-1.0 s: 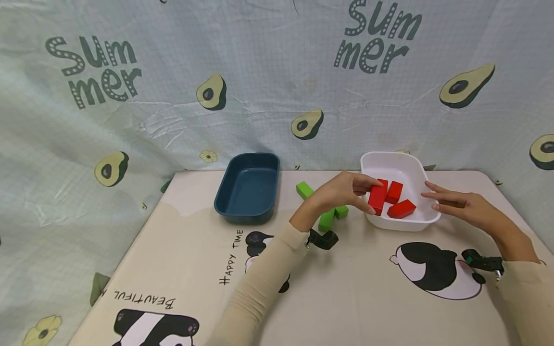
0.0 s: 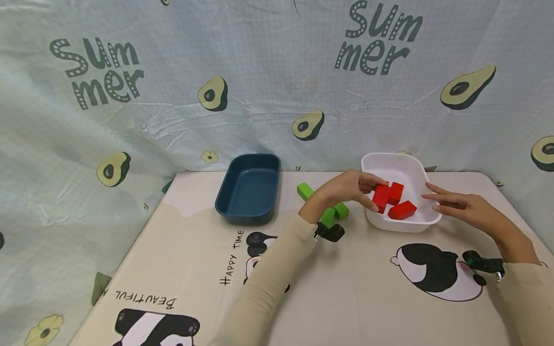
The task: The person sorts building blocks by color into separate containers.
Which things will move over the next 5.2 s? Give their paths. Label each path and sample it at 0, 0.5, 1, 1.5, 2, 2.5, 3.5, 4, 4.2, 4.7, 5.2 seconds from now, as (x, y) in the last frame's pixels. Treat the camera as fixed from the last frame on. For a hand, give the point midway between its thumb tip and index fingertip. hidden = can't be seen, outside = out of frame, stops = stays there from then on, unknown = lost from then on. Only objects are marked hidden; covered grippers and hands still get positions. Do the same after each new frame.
red block: (381, 198) (382, 199) (386, 199) (387, 199) (389, 198) (389, 197) (391, 202) (392, 197) (398, 199) (402, 200) (395, 201)
left hand: (379, 197) (383, 199) (385, 200) (386, 202) (388, 200) (387, 199) (389, 204) (390, 200) (395, 201) (402, 201) (400, 196)

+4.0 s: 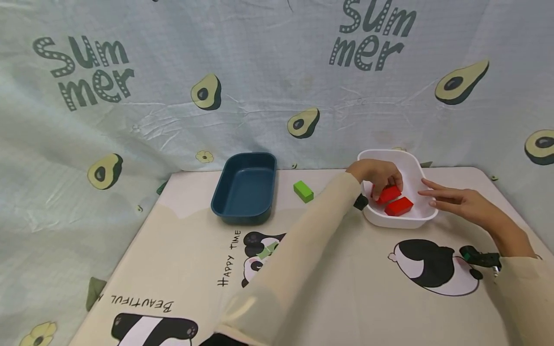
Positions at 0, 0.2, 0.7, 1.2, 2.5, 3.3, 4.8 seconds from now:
left hand: (386, 197) (391, 198) (398, 197) (396, 193) (326, 193) (290, 192) (220, 193)
right hand: (419, 198) (419, 197) (420, 198) (420, 199) (420, 200) (391, 201) (327, 228)

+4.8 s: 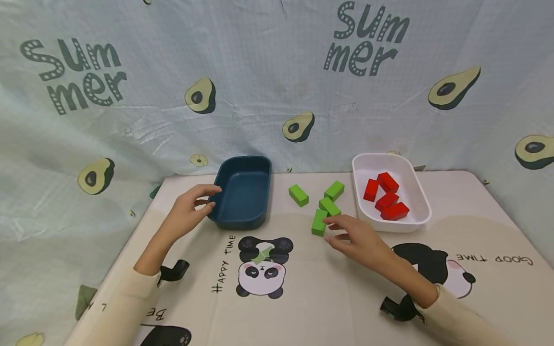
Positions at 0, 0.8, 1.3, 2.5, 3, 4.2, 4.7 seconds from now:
green block: (319, 222) (319, 221) (317, 223) (310, 224) (309, 225) (307, 222) (307, 219)
right hand: (322, 232) (318, 224) (315, 226) (306, 228) (305, 227) (303, 226) (301, 220)

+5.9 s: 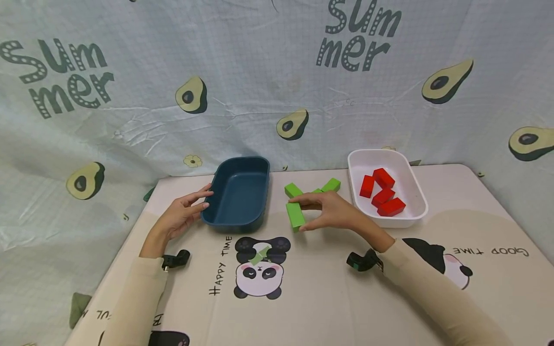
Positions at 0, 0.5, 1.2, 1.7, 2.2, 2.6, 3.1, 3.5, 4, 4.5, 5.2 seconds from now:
green block: (295, 215) (294, 217) (287, 218) (282, 215) (277, 210) (269, 204) (265, 201) (266, 200) (259, 203) (256, 202) (247, 201)
right hand: (291, 216) (289, 217) (282, 218) (277, 216) (272, 211) (265, 205) (262, 202) (262, 201) (255, 203) (251, 202) (242, 200)

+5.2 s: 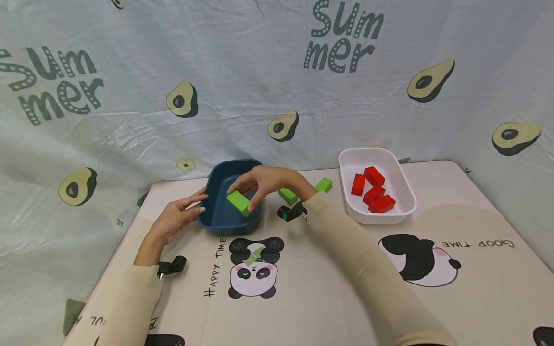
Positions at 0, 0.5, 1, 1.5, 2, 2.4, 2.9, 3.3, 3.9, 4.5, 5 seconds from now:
green block: (239, 202) (235, 200) (235, 195) (232, 197) (234, 201) (229, 199) (227, 203) (227, 209) (235, 215) stops
right hand: (234, 201) (231, 199) (231, 195) (228, 196) (228, 201) (225, 198) (223, 204) (221, 210) (228, 201) (254, 192) (272, 196)

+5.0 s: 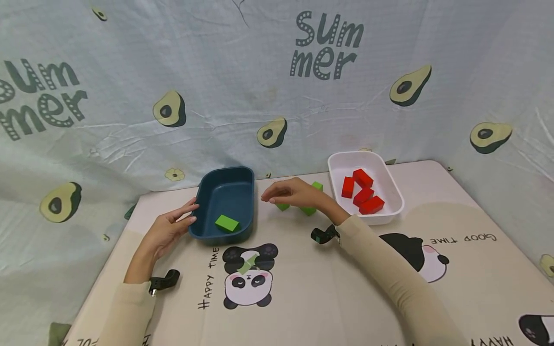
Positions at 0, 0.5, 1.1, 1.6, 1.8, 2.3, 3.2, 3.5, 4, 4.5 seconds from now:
right hand: (263, 202) (268, 200) (272, 197) (274, 197) (274, 197) (273, 201) (271, 201) (272, 200) (267, 205) (265, 207)

